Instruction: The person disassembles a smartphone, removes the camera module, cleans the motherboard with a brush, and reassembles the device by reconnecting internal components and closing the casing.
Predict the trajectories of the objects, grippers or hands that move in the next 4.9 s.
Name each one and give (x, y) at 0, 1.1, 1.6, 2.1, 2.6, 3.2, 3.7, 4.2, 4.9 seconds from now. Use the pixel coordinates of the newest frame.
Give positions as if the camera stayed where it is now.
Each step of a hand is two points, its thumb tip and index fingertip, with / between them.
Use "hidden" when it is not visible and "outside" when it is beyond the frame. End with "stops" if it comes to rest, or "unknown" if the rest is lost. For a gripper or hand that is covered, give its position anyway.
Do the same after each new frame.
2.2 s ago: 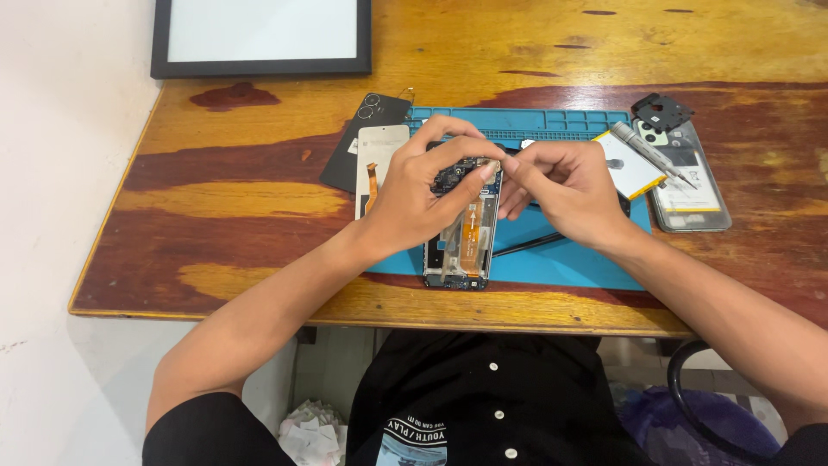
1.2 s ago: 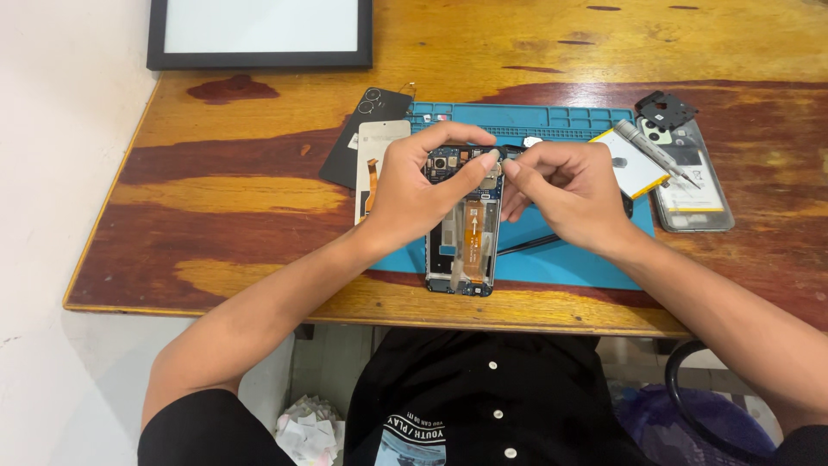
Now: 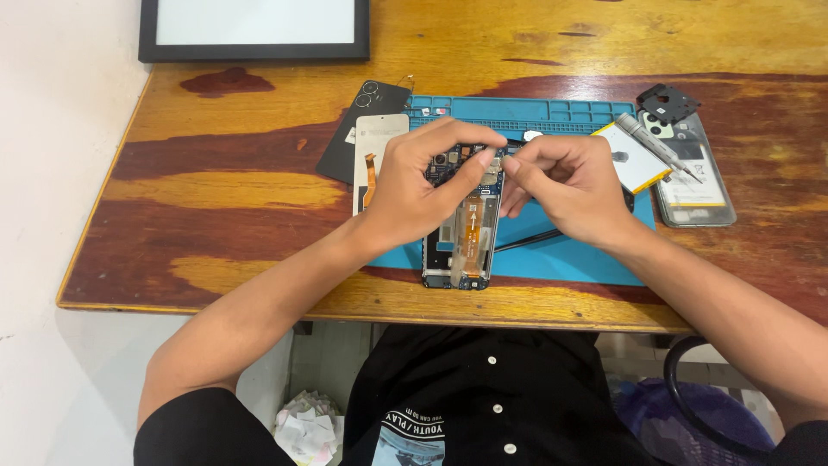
right hand: (511, 162)/(503, 178) (511, 161)/(503, 176) (502, 159)/(494, 175) (506, 162)/(497, 177) (502, 164)/(493, 177) (498, 163)/(492, 178) (496, 165)/(491, 182) (494, 166)/(488, 172) (497, 163)/(489, 169)

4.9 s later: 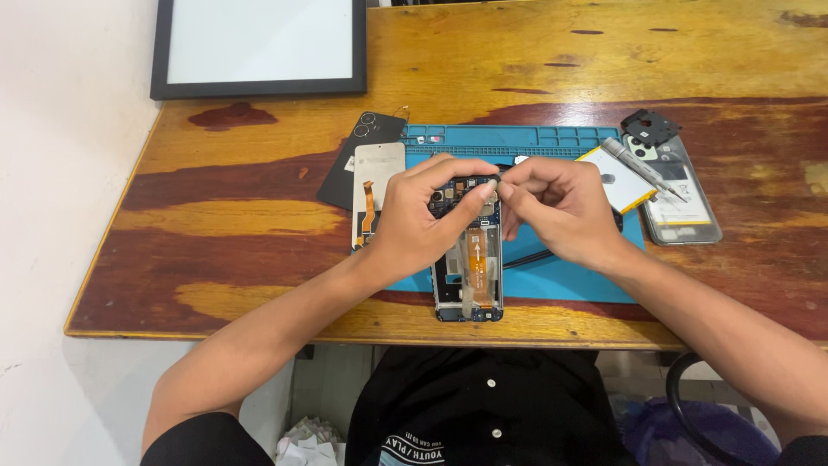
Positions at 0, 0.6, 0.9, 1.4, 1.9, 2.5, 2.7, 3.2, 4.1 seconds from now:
left hand: (489, 193)/(492, 170) (482, 187)/(485, 165) (481, 195)/(491, 178) (481, 195)/(491, 182) (477, 193)/(492, 181) (472, 181)/(481, 162) (465, 184)/(475, 165) (468, 180)/(478, 164) (471, 180)/(482, 164)
right hand: (505, 188)/(496, 194) (507, 184)/(492, 190) (504, 188)/(492, 191) (506, 191)/(494, 189) (502, 192)/(490, 188) (491, 198)/(485, 168) (494, 201)/(485, 172) (495, 205)/(490, 190) (491, 213)/(497, 205)

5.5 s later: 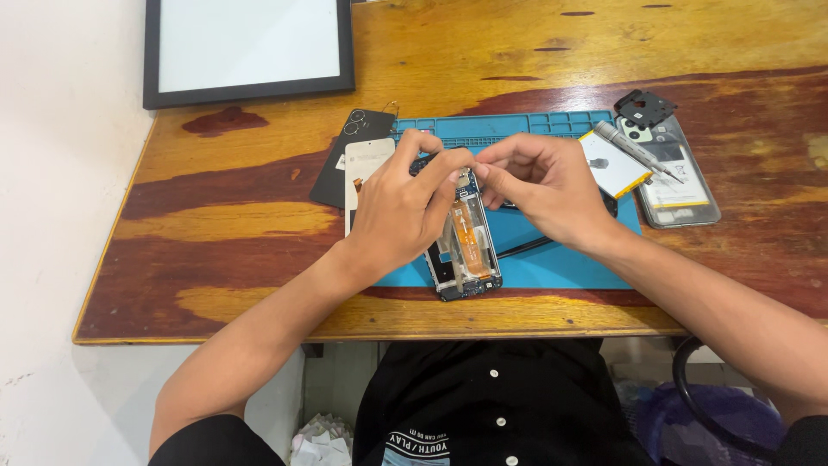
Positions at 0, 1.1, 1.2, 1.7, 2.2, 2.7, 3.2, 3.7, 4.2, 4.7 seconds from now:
opened phone chassis with orange flex cable: (457, 233) (465, 233) (466, 233) (468, 232) (469, 231) (470, 235) (472, 234) (473, 238) (465, 225) (463, 218)
left hand: (457, 173)/(469, 156) (465, 175)/(476, 160) (463, 175)/(475, 160) (468, 173)/(480, 157) (468, 176)/(480, 160) (469, 178)/(483, 163) (470, 174)/(480, 157) (479, 181)/(486, 163) (466, 168)/(468, 145) (466, 163)/(453, 132)
right hand: (484, 171)/(475, 165) (491, 176)/(483, 170) (491, 176)/(482, 171) (494, 173)/(485, 170) (494, 176)/(485, 172) (493, 177)/(484, 173) (495, 176)/(486, 171) (498, 174)/(495, 177) (499, 177)/(486, 169) (493, 176)/(481, 182)

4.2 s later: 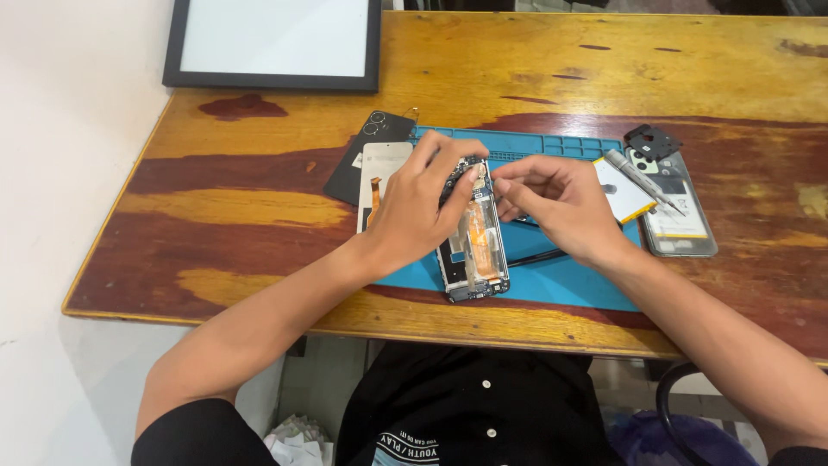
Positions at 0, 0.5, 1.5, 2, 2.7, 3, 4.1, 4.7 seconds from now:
left hand: (476, 174)/(480, 151) (476, 169)/(466, 138) (486, 180)/(477, 145) (484, 186)/(477, 146) stops
right hand: (505, 187)/(493, 178) (499, 185)/(487, 191) stops

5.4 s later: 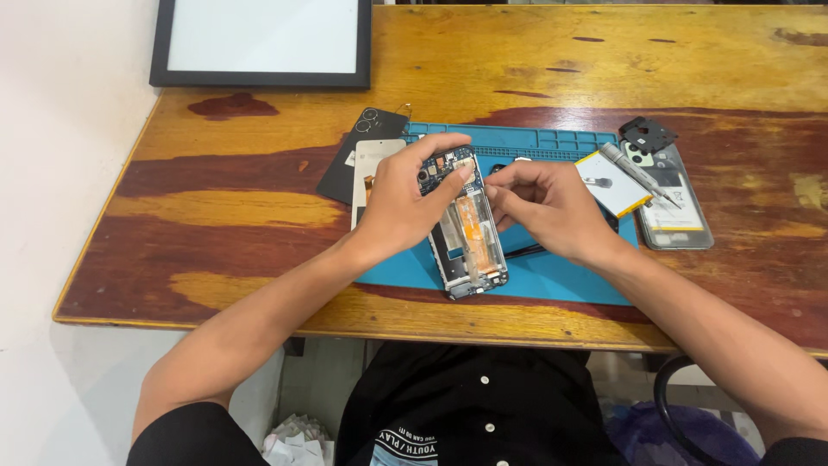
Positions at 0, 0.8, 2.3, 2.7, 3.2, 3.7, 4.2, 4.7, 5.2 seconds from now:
opened phone chassis with orange flex cable: (461, 224) (469, 226) (464, 238) (465, 237) (465, 231) (409, 137) (447, 158) (482, 256) (492, 247)
black cleaning brush: (524, 251) (524, 251) (524, 251) (524, 251) (524, 251) (493, 253) (521, 225) (572, 236) (563, 164)
left hand: (469, 170)/(468, 142) (471, 174)/(471, 146) (481, 191)/(481, 160) (480, 191)/(480, 159) (479, 185)/(482, 155) (389, 83)/(388, 61) (407, 133)/(402, 106) (452, 212)/(465, 197) (463, 220)/(483, 200)
right hand: (490, 192)/(480, 193) (496, 182)/(487, 191) (497, 179)/(492, 198) (497, 174)/(494, 199) (502, 170)/(496, 194) (503, 262)/(508, 248) (535, 237)/(542, 224) (550, 250)/(559, 224) (585, 192)/(585, 176)

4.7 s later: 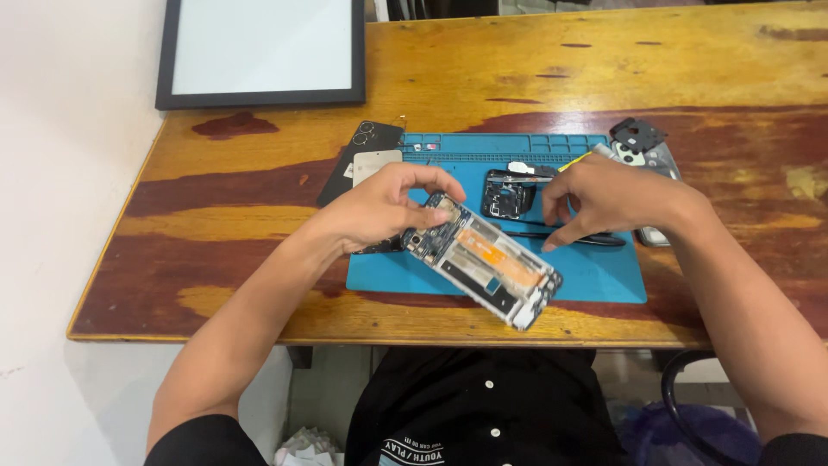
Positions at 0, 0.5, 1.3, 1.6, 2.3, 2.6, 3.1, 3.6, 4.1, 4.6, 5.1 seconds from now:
opened phone chassis with orange flex cable: (481, 261) (491, 252) (493, 261) stops
black cleaning brush: (569, 238) (562, 166) (589, 137) (569, 140) stops
thin metal pry tool: (533, 179) (533, 179) (533, 179) (550, 178) (548, 179) (552, 181) (553, 182) (557, 181) (562, 176) (572, 157) (543, 153)
left hand: (450, 219)/(462, 204) (461, 227)/(481, 206) (456, 246)/(446, 220) (438, 297)/(457, 223) (439, 292)/(433, 223) (437, 293)/(431, 225) (456, 297)/(413, 232) (463, 291)/(416, 232) (453, 280)/(465, 235) (452, 290)/(463, 231) (456, 293)/(456, 214)
right hand: (549, 252)/(556, 226) (580, 194)/(579, 178) (586, 159)/(589, 137) (567, 187)/(562, 174) (572, 190)/(560, 173) (573, 187)/(561, 175) (575, 193)/(563, 180) (581, 190)/(570, 176) (587, 184)/(575, 168) (595, 160)/(588, 152) (554, 188)/(567, 159)

